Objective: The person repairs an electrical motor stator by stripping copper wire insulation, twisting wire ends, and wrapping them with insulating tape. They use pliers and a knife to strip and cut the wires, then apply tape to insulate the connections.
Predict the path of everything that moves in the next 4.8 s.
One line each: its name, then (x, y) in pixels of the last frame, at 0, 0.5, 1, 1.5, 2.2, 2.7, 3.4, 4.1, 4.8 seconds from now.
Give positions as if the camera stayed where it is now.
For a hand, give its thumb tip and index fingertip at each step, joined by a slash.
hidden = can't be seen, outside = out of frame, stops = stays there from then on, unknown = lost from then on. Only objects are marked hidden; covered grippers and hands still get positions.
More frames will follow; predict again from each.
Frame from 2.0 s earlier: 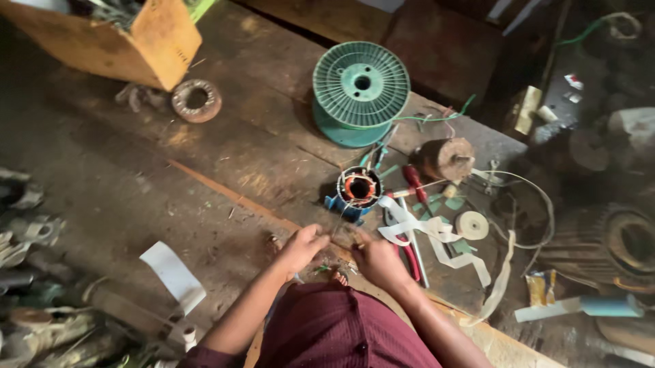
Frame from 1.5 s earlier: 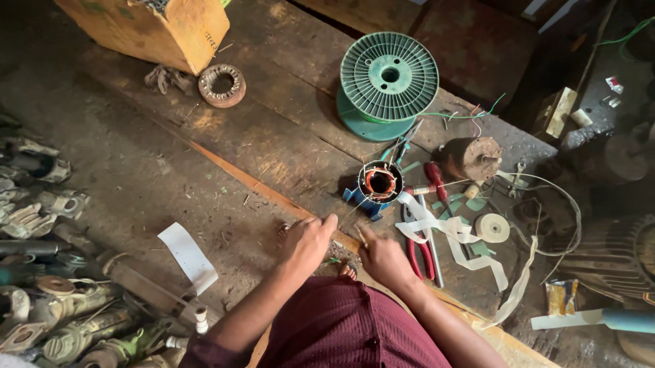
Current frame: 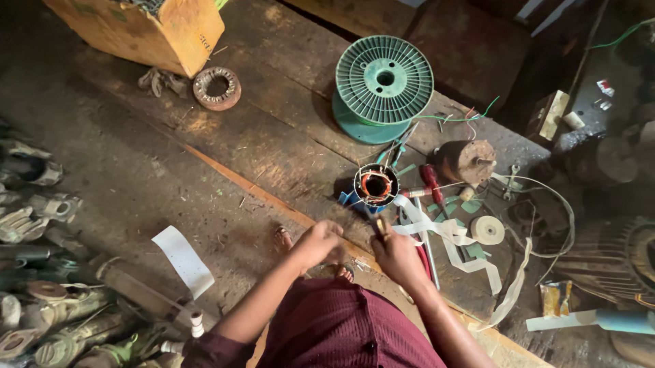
brass-handled scissors: (379, 226) (354, 239) (354, 244) (354, 237) (356, 231) (349, 239) (358, 236) (364, 225) (349, 236)
left hand: (338, 239)/(341, 233) (319, 231)/(327, 224) (326, 231)/(329, 226) (323, 219)/(330, 215) (319, 228)/(328, 218) (324, 225)/(328, 221) (319, 226)/(331, 215) (326, 217)/(327, 216) (317, 228)/(328, 219)
right hand: (373, 242)/(374, 225) (358, 248)/(356, 225) (354, 255)/(355, 229) (367, 248)/(362, 218) (365, 247)/(361, 221) (355, 253)/(355, 239) (357, 245)/(359, 222) (360, 242)/(363, 219) (354, 246)/(355, 226)

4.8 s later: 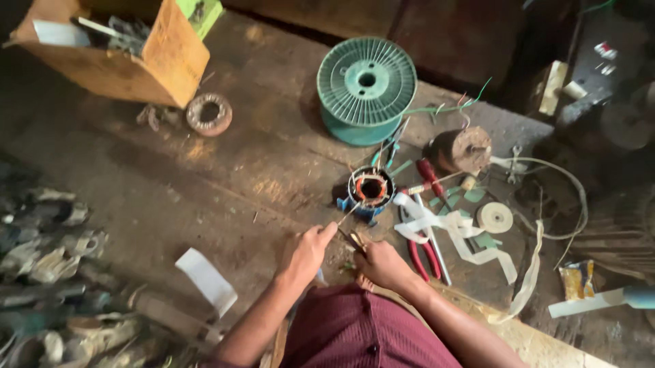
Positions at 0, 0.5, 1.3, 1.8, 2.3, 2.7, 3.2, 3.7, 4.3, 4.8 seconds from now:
brass-handled scissors: (354, 241) (368, 229) (365, 232) (358, 246) (360, 242) (369, 231) (357, 242) (361, 241) (427, 278) (409, 303)
left hand: (320, 237)/(330, 227) (321, 226)/(323, 221) (321, 238)/(332, 225) (328, 240)/(328, 241) (324, 234)/(331, 224) (327, 239)/(334, 224) (327, 231)/(327, 233) (326, 236)/(333, 227) (331, 193)/(344, 148) (346, 208)/(357, 167)
right hand: (360, 251)/(359, 231) (370, 246)/(370, 219) (363, 249)/(362, 226) (356, 257)/(359, 248) (364, 248)/(360, 230) (363, 247)/(362, 233) (362, 250)/(360, 226) (363, 248)/(361, 226) (419, 290)/(421, 299) (395, 310)/(406, 297)

